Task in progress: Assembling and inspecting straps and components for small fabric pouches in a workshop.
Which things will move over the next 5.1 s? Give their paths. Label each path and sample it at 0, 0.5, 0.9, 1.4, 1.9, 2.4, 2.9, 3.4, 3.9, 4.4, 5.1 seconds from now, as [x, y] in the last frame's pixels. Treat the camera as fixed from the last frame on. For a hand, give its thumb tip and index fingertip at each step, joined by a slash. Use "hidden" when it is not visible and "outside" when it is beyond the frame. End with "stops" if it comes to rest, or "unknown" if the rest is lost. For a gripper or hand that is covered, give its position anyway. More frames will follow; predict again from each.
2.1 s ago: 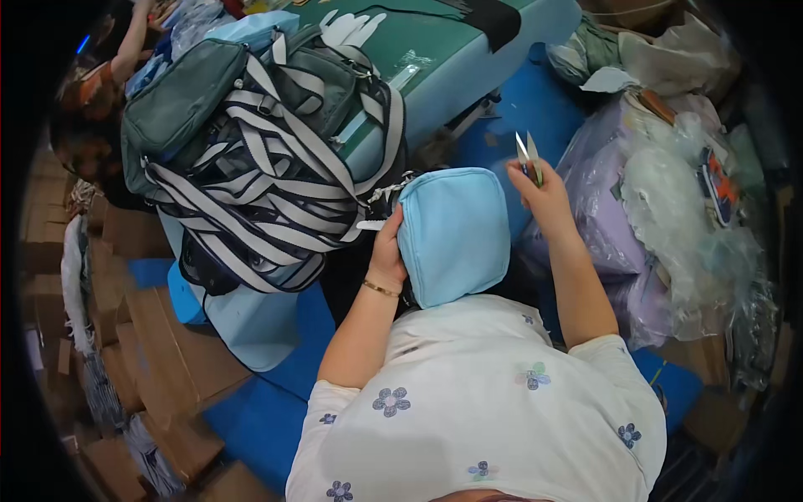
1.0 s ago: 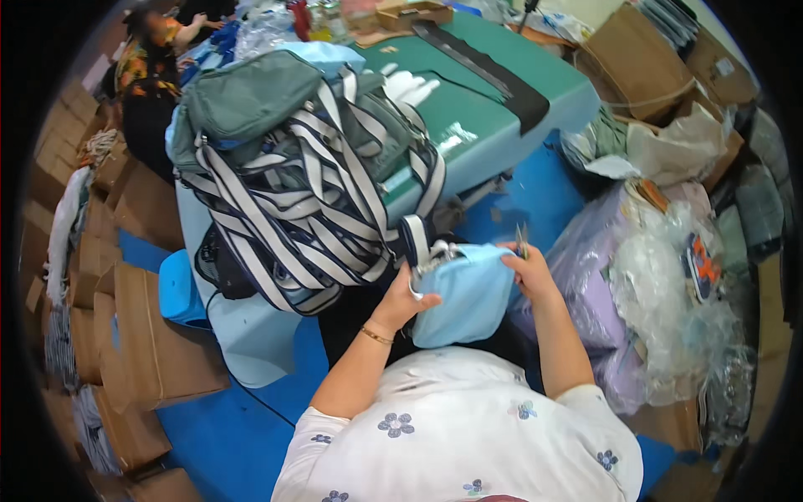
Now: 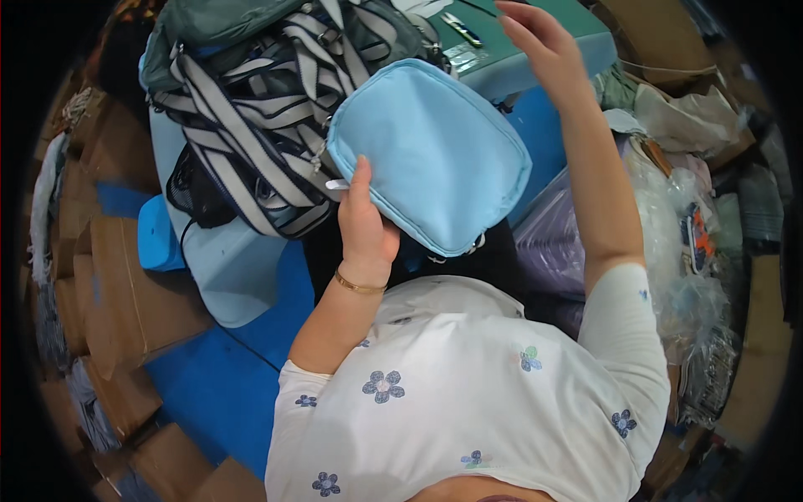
light blue pouch with striped strap: [429, 156] [362, 174] [403, 215] [432, 240] [537, 133] hidden hidden hidden hidden hidden hidden
light blue and purple pouch with striped strap: [392, 131] [392, 131] [392, 131] [392, 131] [392, 131] [392, 131] [392, 131] [392, 131] [392, 131] [453, 172] [651, 110]
gray-green pouch with striped strap: [208, 30] [208, 30] [208, 30] [208, 30] [208, 30] [208, 30] [208, 30] [313, 159] [318, 189] [381, 224] [326, 162]
left hand: [364, 158]/[378, 145] [298, 211]/[317, 188] [351, 238]/[370, 217] [416, 282]/[390, 264] [423, 292]/[399, 243] [531, 290]/[531, 250] [374, 168]/[370, 136] [283, 188]/[288, 179] [323, 186]/[314, 160] [393, 226]/[387, 198] [329, 167]/[323, 142]
right hand: [515, 29]/[510, 8] [716, 436]/[727, 444] unknown

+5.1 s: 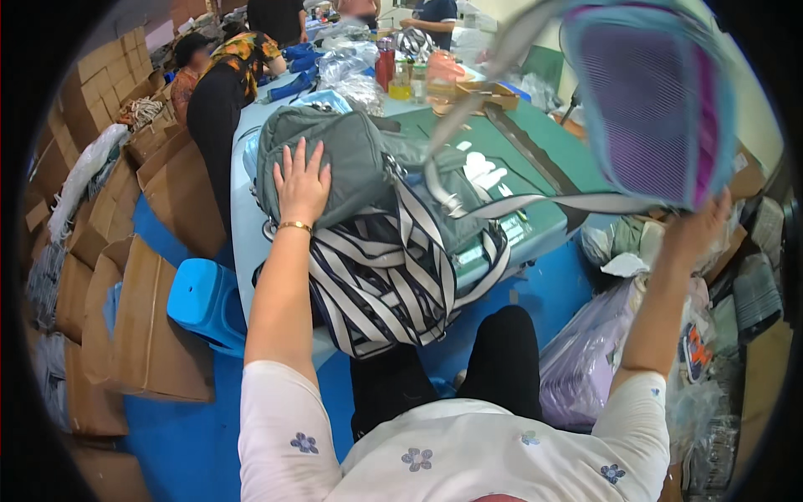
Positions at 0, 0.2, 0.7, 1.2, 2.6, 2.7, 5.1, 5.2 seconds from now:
light blue and purple pouch with striped strap: [649, 107] [714, 165] [493, 228] [481, 211] [496, 237] [499, 232] [469, 257] [471, 256]
gray-green pouch with striped strap: [324, 163] [301, 140] [173, 131] stops
left hand: [327, 168]/[321, 143] [304, 140]/[297, 120] [403, 197]/[418, 178] [413, 222]/[405, 199] [470, 260]/[468, 234] [467, 259]/[466, 232] [476, 262]/[468, 234] [478, 261]/[469, 233]
right hand: [707, 186]/[708, 173] [732, 238]/[733, 220] [561, 214]/[562, 204] [536, 202]/[535, 191] [605, 339]/[615, 298] [701, 436]/[731, 395] unknown

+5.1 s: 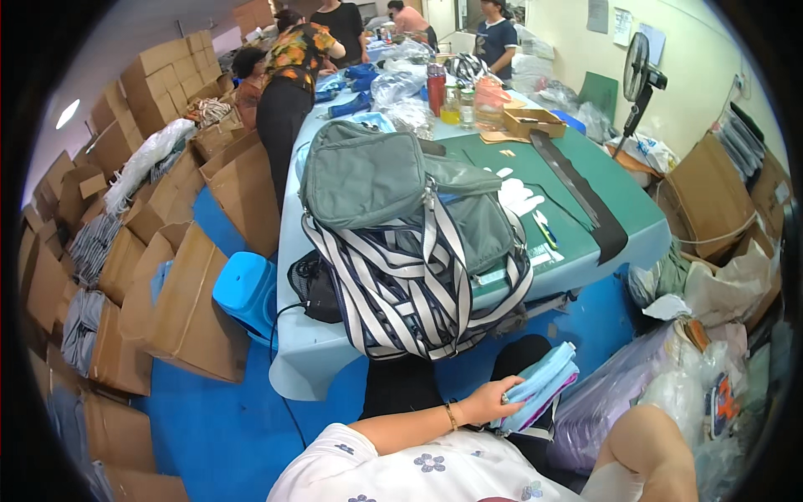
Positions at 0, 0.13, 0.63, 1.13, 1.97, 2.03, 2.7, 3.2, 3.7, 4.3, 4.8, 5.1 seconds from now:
light blue and purple pouch with striped strap: [541, 388] [542, 387] [539, 386] [541, 388] [544, 394] [544, 396] [548, 411] [549, 409] [546, 403] [543, 396] stops
left hand: [521, 405]/[524, 382] [523, 405]/[525, 382] [521, 404]/[525, 381] [522, 407]/[525, 384] [531, 403]/[535, 391] [532, 407]/[538, 395] [532, 446]/[548, 431] [533, 442]/[546, 426] unknown

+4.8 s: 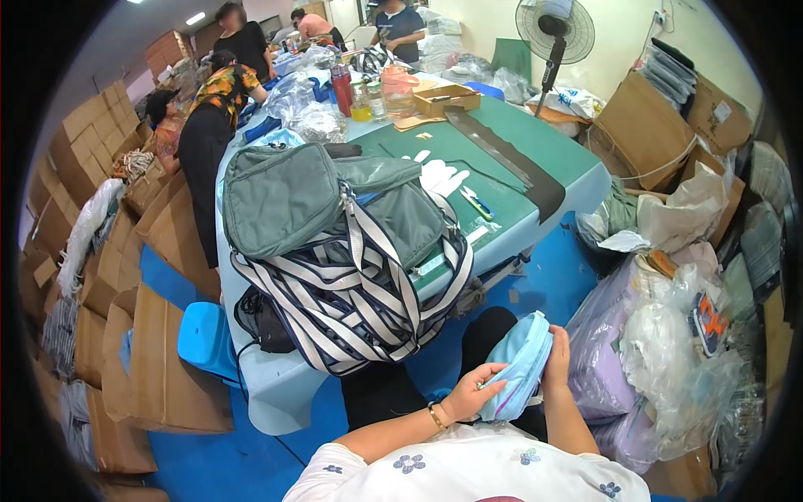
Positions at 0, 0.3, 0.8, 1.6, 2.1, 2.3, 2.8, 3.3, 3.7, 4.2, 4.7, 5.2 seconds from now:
light blue and purple pouch with striped strap: [517, 366] [516, 372] [506, 381] [498, 367] [487, 351] [477, 341] [482, 355] [488, 355] [494, 358] [496, 360] [489, 366] [485, 367]
left hand: [504, 386]/[510, 370] [505, 388]/[508, 372] [507, 379]/[499, 366] [494, 364]/[490, 362] [474, 348]/[475, 340] [463, 336]/[467, 327] [475, 356]/[464, 326] [448, 320]/[454, 312] [460, 329]/[466, 324] [468, 339]/[468, 324] [479, 351]/[471, 327] [471, 330]/[467, 333]
right hand: [559, 331]/[549, 329] [559, 329]/[548, 340] [525, 331]/[523, 349] [536, 332]/[533, 327] [516, 357]/[511, 353] [506, 356]/[505, 341] [497, 359]/[503, 346] [495, 385]/[492, 374] [482, 398]/[482, 386] [479, 403]/[477, 389] [523, 362]/[526, 348] [542, 351]/[544, 352]

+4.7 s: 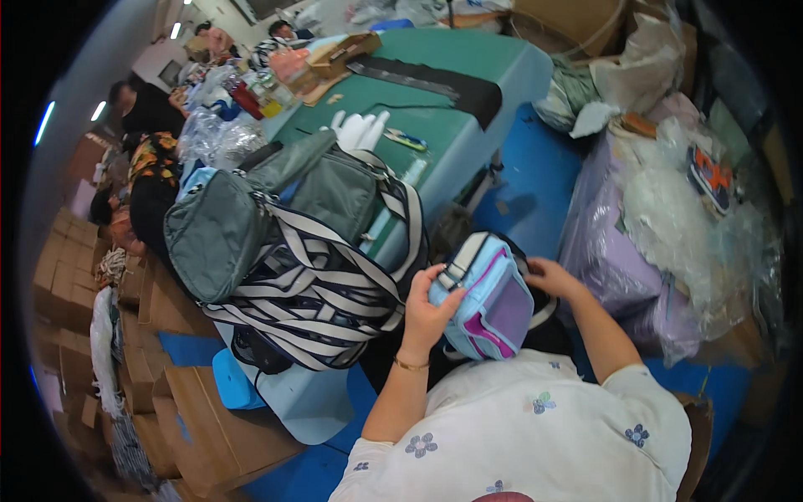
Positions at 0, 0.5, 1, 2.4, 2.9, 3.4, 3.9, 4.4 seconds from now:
light blue and purple pouch with striped strap: [488, 299] [484, 301] [480, 295] [404, 307] [392, 289] [431, 309] [443, 301] [468, 300]
left hand: [464, 292]/[446, 269] [446, 274]/[443, 278] [446, 277]/[441, 263] [369, 334]/[347, 299] [380, 299]/[364, 283] [376, 270]/[372, 244] [399, 305]/[407, 285] [473, 335]/[458, 283]
right hand: [527, 278]/[526, 262] [543, 260]/[546, 260] [562, 235]/[555, 228] [598, 289]/[584, 269] [623, 209]/[618, 189] [690, 222]/[687, 187] [664, 194]/[674, 179] [497, 336]/[464, 344]

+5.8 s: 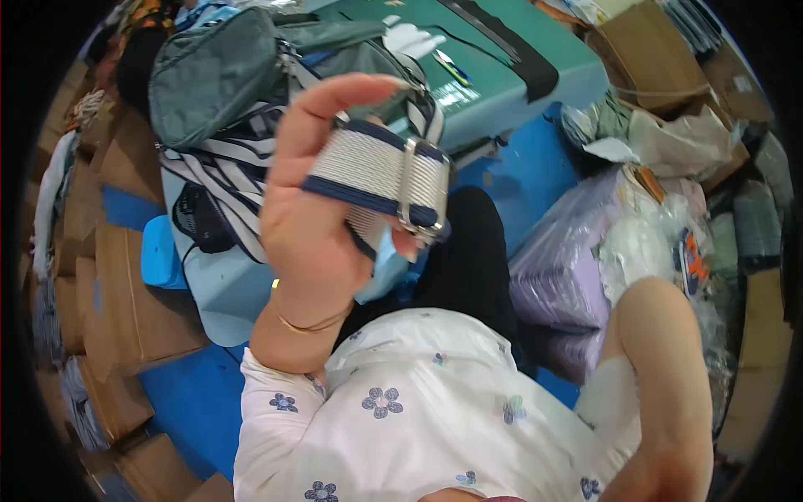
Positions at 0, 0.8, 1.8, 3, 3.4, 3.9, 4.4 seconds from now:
light blue and purple pouch with striped strap: [384, 261] [410, 279] [427, 271] [421, 245] [399, 258] [400, 264] [403, 264]
left hand: [353, 144]/[377, 76] [363, 158]/[367, 112] [451, 302]/[452, 239] [386, 224]/[391, 205] [398, 202]/[395, 187] [395, 198]/[401, 201] [394, 206]/[400, 223]

